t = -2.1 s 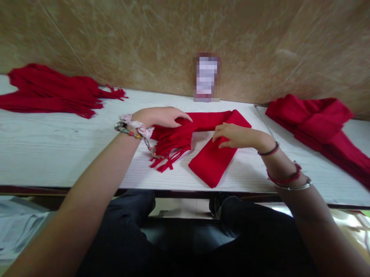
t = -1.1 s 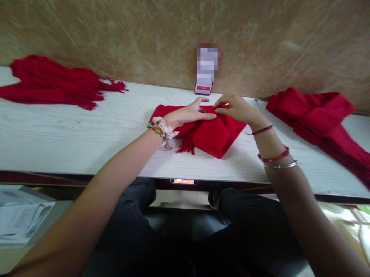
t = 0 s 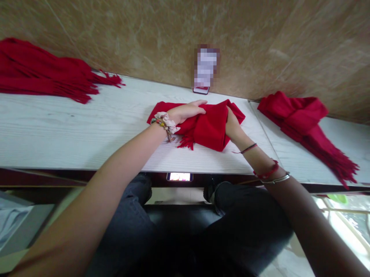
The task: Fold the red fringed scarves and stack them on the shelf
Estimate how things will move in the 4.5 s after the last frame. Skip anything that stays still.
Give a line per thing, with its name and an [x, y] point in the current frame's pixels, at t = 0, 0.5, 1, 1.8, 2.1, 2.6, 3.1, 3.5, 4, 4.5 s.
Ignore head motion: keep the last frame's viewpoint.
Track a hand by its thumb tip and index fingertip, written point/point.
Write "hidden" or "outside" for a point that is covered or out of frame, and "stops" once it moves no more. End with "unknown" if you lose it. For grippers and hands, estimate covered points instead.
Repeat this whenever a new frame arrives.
red fringed scarf: [203, 126] [217, 118] [220, 125] [207, 128] [202, 125] [202, 126] [205, 125] [200, 120] [201, 121] [204, 113]
left hand: [206, 114]/[212, 102] [209, 103]/[215, 98] [212, 125]/[225, 111] [175, 109]/[170, 93] [174, 101]/[172, 102] [189, 107]/[191, 99] [194, 117]/[191, 110] [190, 112]/[189, 102] [191, 112]/[190, 102] [195, 132]/[211, 131]

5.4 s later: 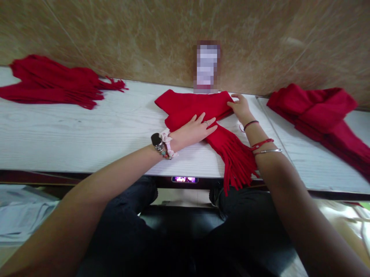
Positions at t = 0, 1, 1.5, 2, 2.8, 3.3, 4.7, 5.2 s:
red fringed scarf: [205, 112] [199, 120] [198, 123] [196, 131] [201, 129] [198, 129] [201, 116] [197, 128]
left hand: [204, 130]/[216, 128] [169, 116]/[179, 116] [166, 112]/[173, 116] [169, 111]/[181, 111] [184, 137]/[198, 133] [171, 118]/[188, 104] [169, 102]/[171, 96] [166, 104]/[169, 98]
right hand: [228, 104]/[229, 96] [197, 147]/[196, 139] [192, 149]/[190, 149] [204, 123]/[190, 115] [219, 118]/[205, 115] [214, 123]/[197, 117] [190, 141]/[180, 130] [224, 105]/[228, 101]

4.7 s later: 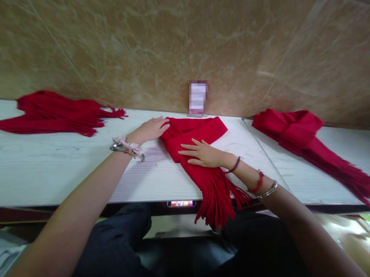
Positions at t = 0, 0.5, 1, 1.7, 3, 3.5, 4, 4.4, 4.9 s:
red fringed scarf: [197, 138] [193, 148] [193, 148] [198, 141] [191, 146] [189, 144] [188, 142] [193, 148] [194, 148]
left hand: [166, 127]/[169, 122] [164, 130]/[166, 124] [169, 126]/[163, 111] [186, 163]/[200, 154] [157, 153]/[168, 152] [158, 144]/[166, 142] [170, 140]/[173, 128] [168, 131]/[169, 122] [185, 139]/[188, 129]
right hand: [187, 163]/[177, 153] [216, 127]/[219, 123] [213, 125]/[219, 114] [207, 134]/[206, 125] [187, 172]/[184, 175] [195, 156]/[186, 157] [190, 163]/[185, 149] [210, 127]/[213, 117] [212, 133]/[204, 128]

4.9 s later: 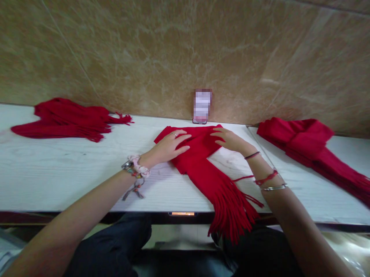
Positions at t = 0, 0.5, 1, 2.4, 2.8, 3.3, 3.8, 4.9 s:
red fringed scarf: [198, 155] [200, 159] [200, 156] [196, 161] [221, 158] [338, 135] [308, 141] [299, 143]
left hand: [189, 146]/[192, 136] [193, 164]/[196, 150] [195, 171]/[202, 160] [169, 141]/[171, 140] [196, 134]/[199, 129] [289, 115]/[289, 109] [275, 122]/[273, 121] [268, 126]/[265, 121]
right hand: [216, 140]/[208, 135] [210, 153]/[203, 148] [217, 154]/[206, 153] unknown

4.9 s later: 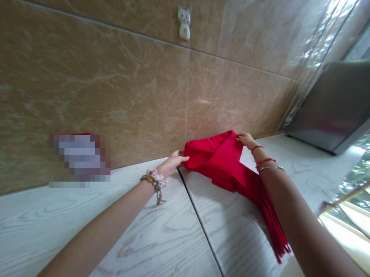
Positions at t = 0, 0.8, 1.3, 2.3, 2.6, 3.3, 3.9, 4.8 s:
red fringed scarf: [225, 165] [230, 166] [228, 166] [228, 165] [229, 164] [232, 163] stops
left hand: [191, 158]/[188, 152] [216, 178]/[222, 160] [213, 179]/[223, 162] [212, 168]/[221, 163] [206, 170]/[214, 160] unknown
right hand: [235, 139]/[234, 136] [253, 192]/[240, 175] [268, 198]/[255, 182] [267, 186]/[252, 179] [270, 189]/[254, 178] [302, 199]/[285, 192] [298, 211]/[288, 195] [50, 248]/[49, 233]

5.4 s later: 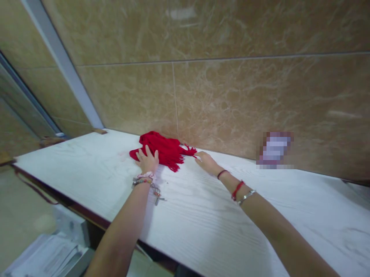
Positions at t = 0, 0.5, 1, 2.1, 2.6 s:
red fringed scarf: [162, 150] [159, 152] [190, 163] [223, 170] [225, 171]
left hand: [156, 151]/[146, 146] [155, 152]/[145, 146] [173, 150]/[166, 139] [190, 159]/[186, 146] [191, 160]/[192, 148]
right hand: [196, 159]/[192, 157] [176, 152]/[175, 151] unknown

